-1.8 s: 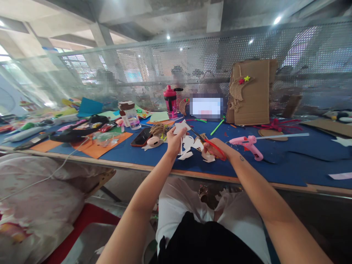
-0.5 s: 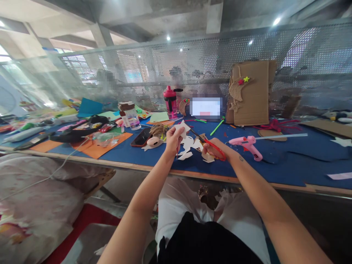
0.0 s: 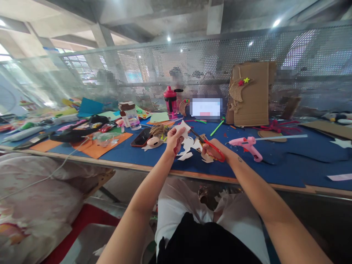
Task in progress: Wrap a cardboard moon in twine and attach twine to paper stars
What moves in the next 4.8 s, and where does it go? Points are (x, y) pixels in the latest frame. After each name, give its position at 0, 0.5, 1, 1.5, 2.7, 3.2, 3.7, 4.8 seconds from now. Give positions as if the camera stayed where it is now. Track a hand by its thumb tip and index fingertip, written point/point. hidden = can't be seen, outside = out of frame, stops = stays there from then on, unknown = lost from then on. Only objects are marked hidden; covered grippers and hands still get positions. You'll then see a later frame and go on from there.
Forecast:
red and yellow scissors: (208, 145) (208, 146) (208, 146) (209, 146) (209, 146) (209, 146) (209, 146) (210, 137)
white paper star: (183, 130) (184, 130) (184, 130) (185, 131) (185, 132) (185, 131) (185, 131) (196, 138)
red and white paper scrap: (177, 148) (177, 148) (177, 150) (178, 150) (178, 151) (178, 150) (178, 150) (184, 156)
left hand: (185, 128)/(182, 131) (186, 128)/(183, 130) (187, 129)/(184, 129) (188, 130)/(185, 131) (188, 131)/(185, 132) (188, 130)/(185, 131) (188, 130)/(185, 131) (201, 139)/(197, 138)
right hand: (201, 146)/(205, 154) (197, 145)/(205, 153) (203, 145)/(200, 152) (204, 146)/(205, 154) (204, 145)/(208, 156) (203, 145)/(206, 155) (201, 145)/(204, 155) (202, 138)/(202, 143)

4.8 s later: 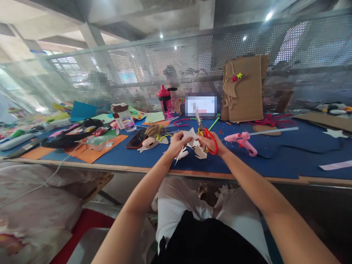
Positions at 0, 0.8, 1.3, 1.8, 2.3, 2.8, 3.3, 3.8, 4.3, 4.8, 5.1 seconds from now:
red and yellow scissors: (205, 135) (211, 133) (216, 128) (216, 127) (210, 127) (205, 132) (204, 131) (200, 133) stops
white paper star: (190, 136) (196, 132) (192, 126) (180, 116) (182, 118) (188, 117) (186, 115) (182, 119) stops
red and white paper scrap: (179, 155) (178, 154) (177, 150) (169, 135) (168, 135) (168, 129) (166, 128) (174, 132) stops
left hand: (195, 138)/(191, 136) (190, 133)/(188, 137) (188, 131)/(186, 134) (177, 119)/(175, 123) (178, 121)/(177, 124) (182, 117)/(180, 119) (181, 114)/(178, 117) (188, 117)/(186, 122) stops
right hand: (196, 136)/(197, 141) (203, 133)/(205, 135) (209, 124)/(206, 132) (206, 125)/(205, 133) (203, 126)/(203, 135) (200, 134)/(199, 139) (202, 130)/(200, 140) (201, 128)/(198, 144) (200, 130)/(199, 146) stops

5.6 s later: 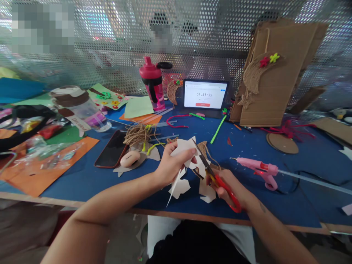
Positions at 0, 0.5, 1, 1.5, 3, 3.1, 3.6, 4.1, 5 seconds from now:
red and yellow scissors: (213, 177) (216, 178) (220, 179) (220, 178) (217, 178) (217, 178) (216, 178) stops
white paper star: (186, 150) (186, 152) (187, 156) (191, 156) (191, 156) (191, 156) (192, 156) (192, 156) (197, 162)
red and white paper scrap: (174, 186) (171, 190) (164, 179) (163, 185) (166, 187) (166, 187) (167, 187) (167, 187) (173, 187)
left hand: (199, 149)/(193, 154) (199, 151)/(193, 153) (187, 145)/(187, 154) (196, 149)/(192, 155) (194, 149)/(192, 156) (194, 149)/(192, 156) (193, 149)/(190, 157) (195, 149)/(192, 157) (200, 155)/(192, 164)
right hand: (222, 192)/(209, 187) (220, 192)/(210, 188) (231, 190)/(216, 192) (230, 191)/(213, 190) (224, 192)/(214, 192) (225, 192)/(214, 192) (222, 188)/(213, 191) unknown

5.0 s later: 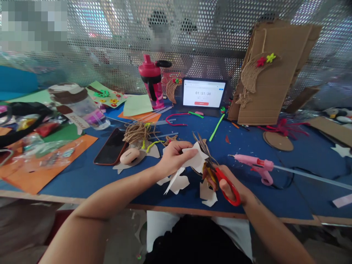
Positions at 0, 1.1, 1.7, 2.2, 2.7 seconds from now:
red and yellow scissors: (213, 171) (214, 173) (220, 162) (230, 159) (234, 157)
white paper star: (196, 158) (195, 157) (198, 160) (203, 161) (207, 156)
left hand: (199, 150)/(191, 159) (198, 150)/(190, 160) (202, 154)/(196, 162) (206, 168)/(202, 165) (201, 158)/(197, 163)
right hand: (224, 181)/(205, 179) (219, 181)/(206, 183) (215, 164)/(209, 174) (214, 162)/(214, 167) (220, 157)/(218, 162)

